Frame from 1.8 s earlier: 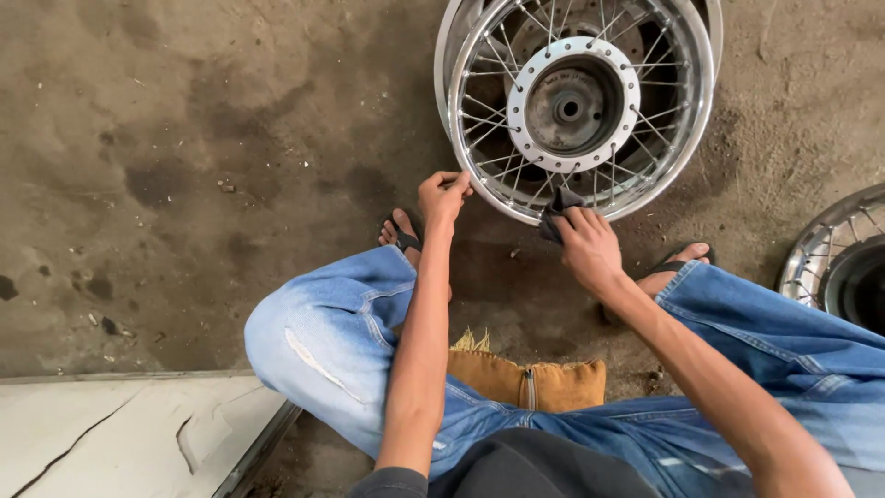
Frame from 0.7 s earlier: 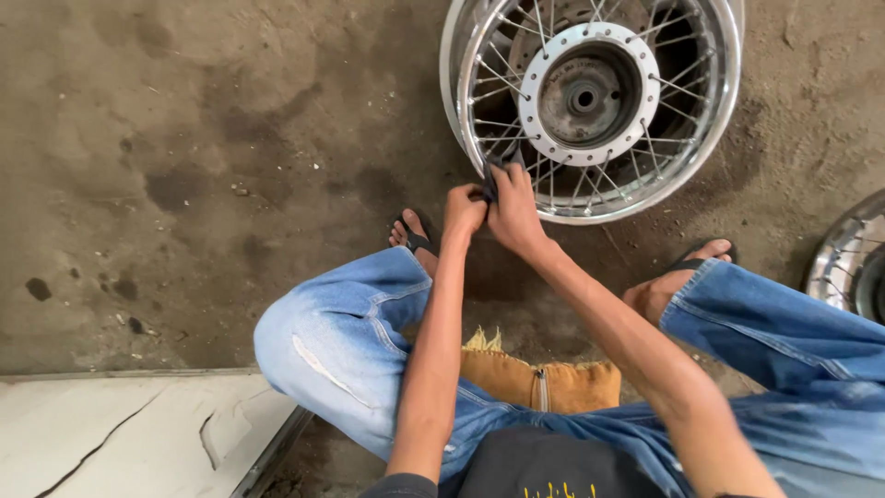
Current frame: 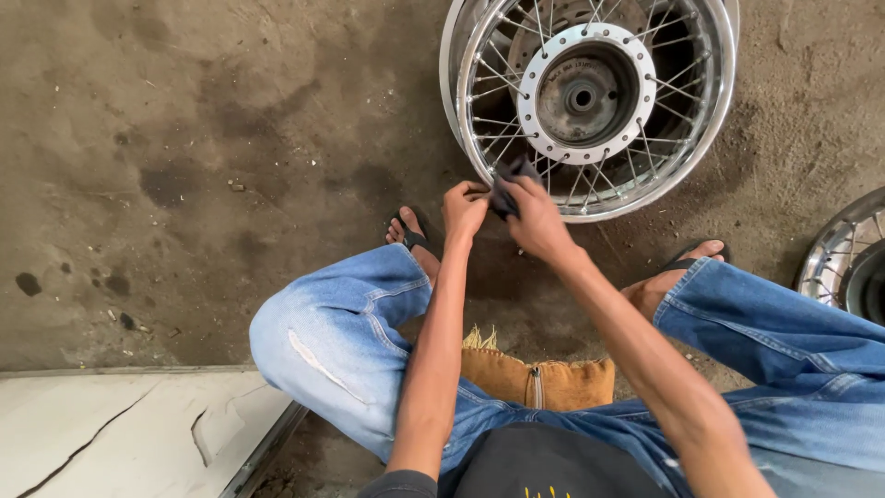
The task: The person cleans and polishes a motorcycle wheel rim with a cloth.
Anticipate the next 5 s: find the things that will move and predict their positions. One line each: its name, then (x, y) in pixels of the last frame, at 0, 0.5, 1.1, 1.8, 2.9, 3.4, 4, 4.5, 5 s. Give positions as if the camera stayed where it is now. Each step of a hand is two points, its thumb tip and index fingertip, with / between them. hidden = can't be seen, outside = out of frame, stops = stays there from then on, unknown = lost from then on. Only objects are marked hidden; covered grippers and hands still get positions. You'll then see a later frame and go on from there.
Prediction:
dark grey cloth: (510, 187) (584, 199) (559, 204) (576, 182) (530, 190) (509, 165) (534, 187) (538, 177) (571, 182)
right hand: (512, 216)/(503, 179) (578, 240)/(565, 208) (548, 246)/(541, 205) (586, 190)/(567, 160) (527, 202)/(534, 183) (507, 197)/(489, 172) (525, 194)/(523, 173) (528, 186)/(552, 169) (567, 188)/(571, 161)

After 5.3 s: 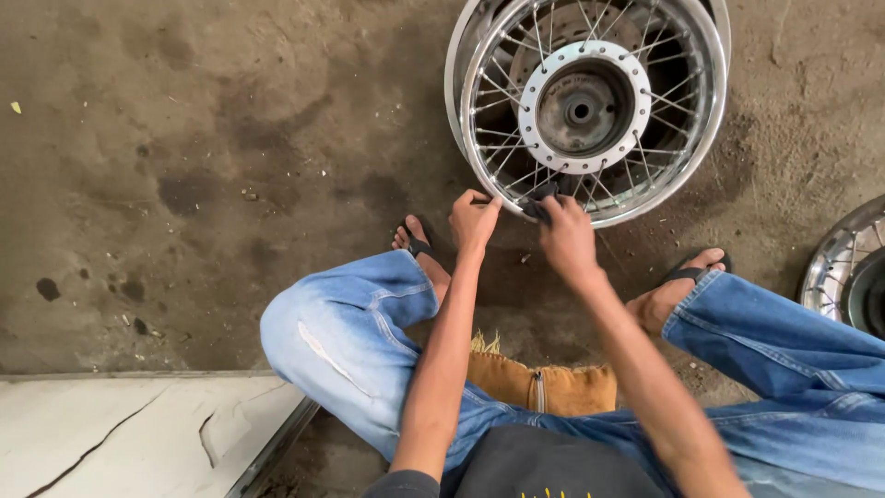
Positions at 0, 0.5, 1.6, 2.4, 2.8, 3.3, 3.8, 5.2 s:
dark grey cloth: (542, 202) (575, 216) (542, 231) (552, 209) (528, 197) (567, 197) (587, 185) (515, 204)
right hand: (542, 217)/(548, 196) (560, 238)/(563, 217) (556, 253)/(541, 216) (541, 224)/(543, 211) (524, 194)/(535, 176) (575, 183)/(583, 181) (586, 177)/(600, 176) (517, 210)/(519, 180)

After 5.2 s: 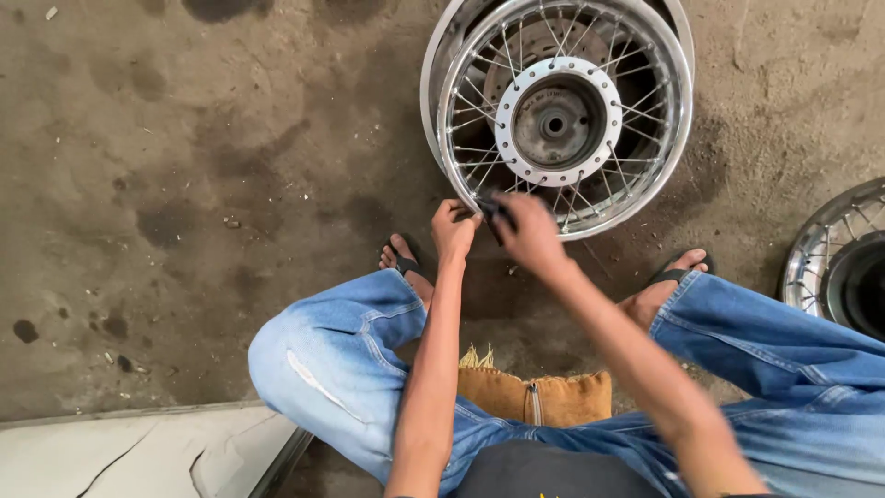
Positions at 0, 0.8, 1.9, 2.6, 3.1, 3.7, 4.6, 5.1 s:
dark grey cloth: (496, 213) (491, 224) (588, 219) (589, 220) (581, 230) (559, 245) (537, 186) (542, 222)
left hand: (479, 213)/(469, 205) (463, 205)/(457, 191) (481, 220)/(478, 225) (483, 223)/(481, 228) stops
right hand: (499, 220)/(499, 190) (490, 243)/(484, 200) (569, 246)/(563, 232) (576, 247)/(562, 232) (568, 249)/(556, 236) (557, 249)/(547, 240) (530, 190)/(572, 176) (542, 226)/(561, 215)

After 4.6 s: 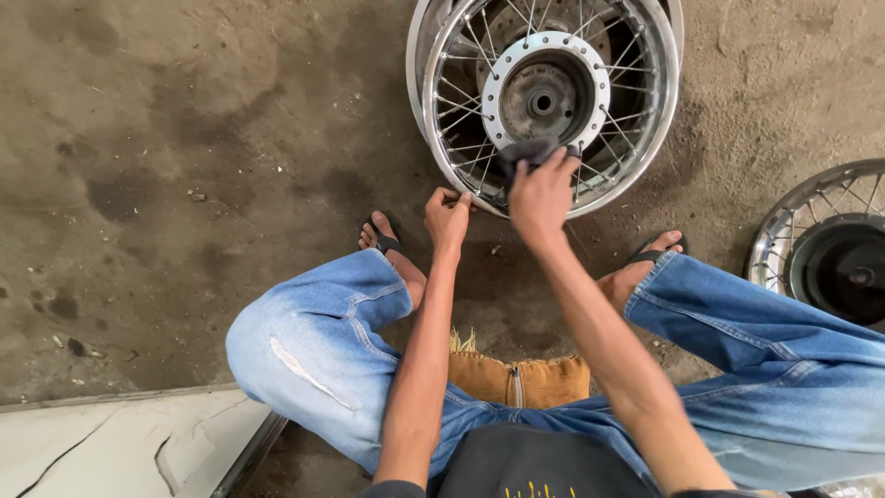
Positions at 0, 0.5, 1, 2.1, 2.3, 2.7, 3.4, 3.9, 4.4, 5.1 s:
dark grey cloth: (530, 158) (532, 196) (528, 186) (533, 172) (506, 197) (507, 211) (494, 204) (537, 204) (492, 191) (497, 189)
left hand: (468, 194)/(464, 201) (469, 199)/(466, 205) (470, 196)/(466, 202) (467, 194)/(465, 201) (467, 194)/(464, 201) (467, 195)/(463, 201) (466, 192)/(463, 200) (455, 182)/(452, 185) (466, 185)/(459, 181) (491, 202)/(488, 202)
right hand: (522, 162)/(565, 148) (532, 201)/(551, 189) (526, 181)/(542, 177) (544, 191)/(540, 158) (522, 213)/(511, 191) (523, 224)/(512, 203) (499, 232)/(491, 196) (557, 235)/(536, 204) (497, 213)/(480, 177) (501, 200)/(504, 184)

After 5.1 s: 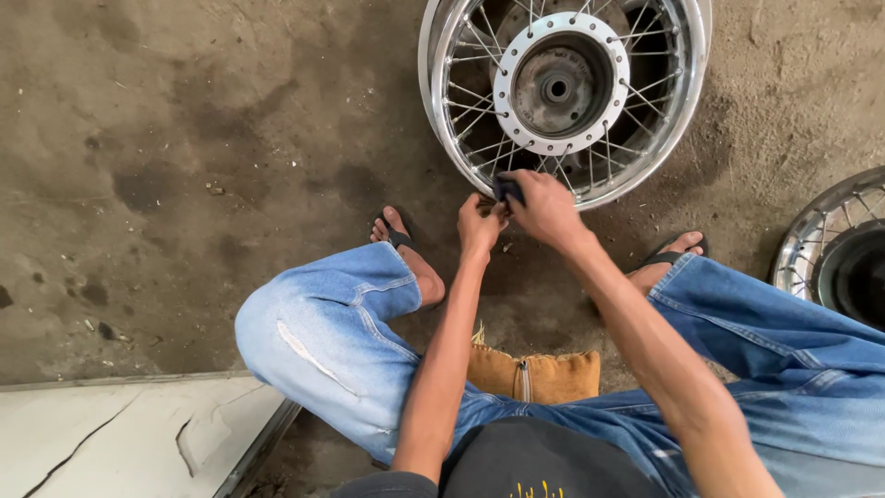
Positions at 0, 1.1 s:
dark grey cloth: (507, 190) (605, 176)
right hand: (511, 201)/(515, 185) (597, 203)/(591, 185)

